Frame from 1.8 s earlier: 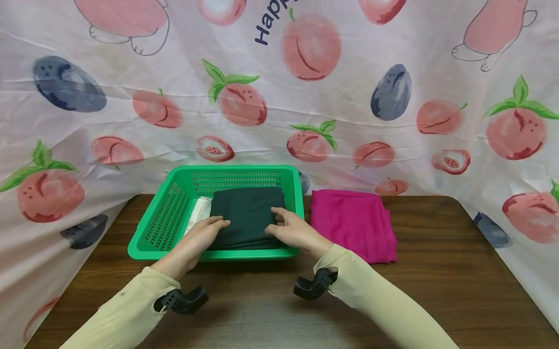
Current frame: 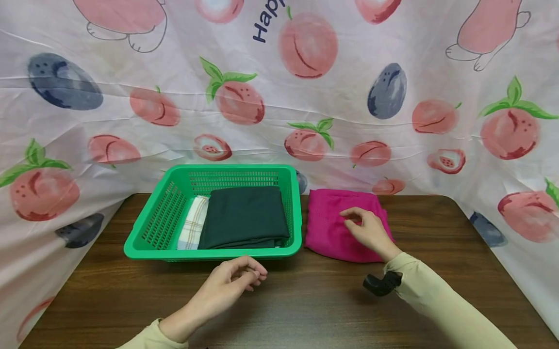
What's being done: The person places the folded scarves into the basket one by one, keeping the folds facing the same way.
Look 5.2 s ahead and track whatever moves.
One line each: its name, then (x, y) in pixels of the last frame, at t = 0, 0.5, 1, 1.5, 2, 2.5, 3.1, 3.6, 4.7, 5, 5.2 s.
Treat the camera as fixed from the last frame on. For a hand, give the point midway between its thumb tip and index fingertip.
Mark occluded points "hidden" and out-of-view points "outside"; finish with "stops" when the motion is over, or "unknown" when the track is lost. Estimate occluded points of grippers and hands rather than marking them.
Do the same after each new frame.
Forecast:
folded magenta scarf: (347, 224) (347, 224) (347, 224) (346, 225) (345, 231) (344, 247) (343, 271) (343, 288) (324, 308) (317, 309) (312, 310)
left hand: (254, 272) (254, 283) (254, 285) (254, 288) (253, 291) (255, 293) (255, 295) (254, 297) (255, 302) (258, 306) (259, 308)
right hand: (333, 217) (341, 218) (352, 215) (349, 220) (348, 228) (347, 243) (348, 265) (350, 281) (333, 303) (326, 306) (324, 308)

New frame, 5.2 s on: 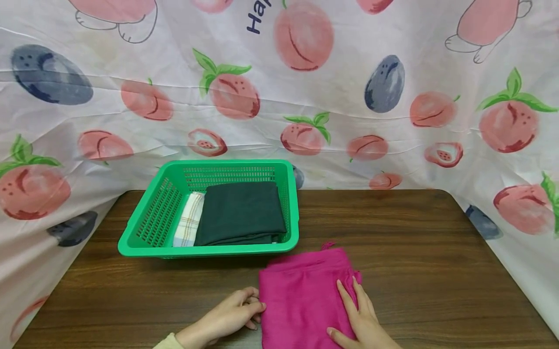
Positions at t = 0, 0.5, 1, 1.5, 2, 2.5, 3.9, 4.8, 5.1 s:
folded magenta scarf: (310, 305) (312, 305) (313, 306) (311, 306) (308, 306) (311, 305) (306, 289) (283, 262) (273, 249)
left hand: (257, 304) (258, 310) (271, 303) (277, 300) (270, 289) (268, 289) (252, 270) (235, 250) (226, 237)
right hand: (322, 302) (339, 291) (338, 294) (328, 291) (326, 290) (329, 289) (335, 263) (309, 236) (298, 226)

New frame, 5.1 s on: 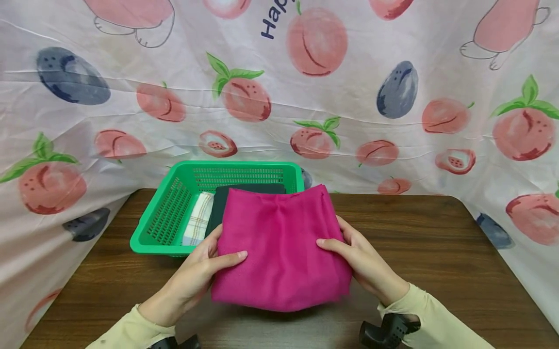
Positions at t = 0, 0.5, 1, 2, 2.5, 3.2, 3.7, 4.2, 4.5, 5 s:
folded magenta scarf: (281, 249) (270, 238) (260, 227) (244, 203) (243, 203) (241, 207) stops
left hand: (236, 236) (227, 227) (221, 219) (203, 193) (202, 195) (192, 203) (210, 196) (223, 217) stops
right hand: (307, 227) (297, 220) (290, 210) (269, 187) (268, 189) (273, 191) (265, 195) (259, 207) stops

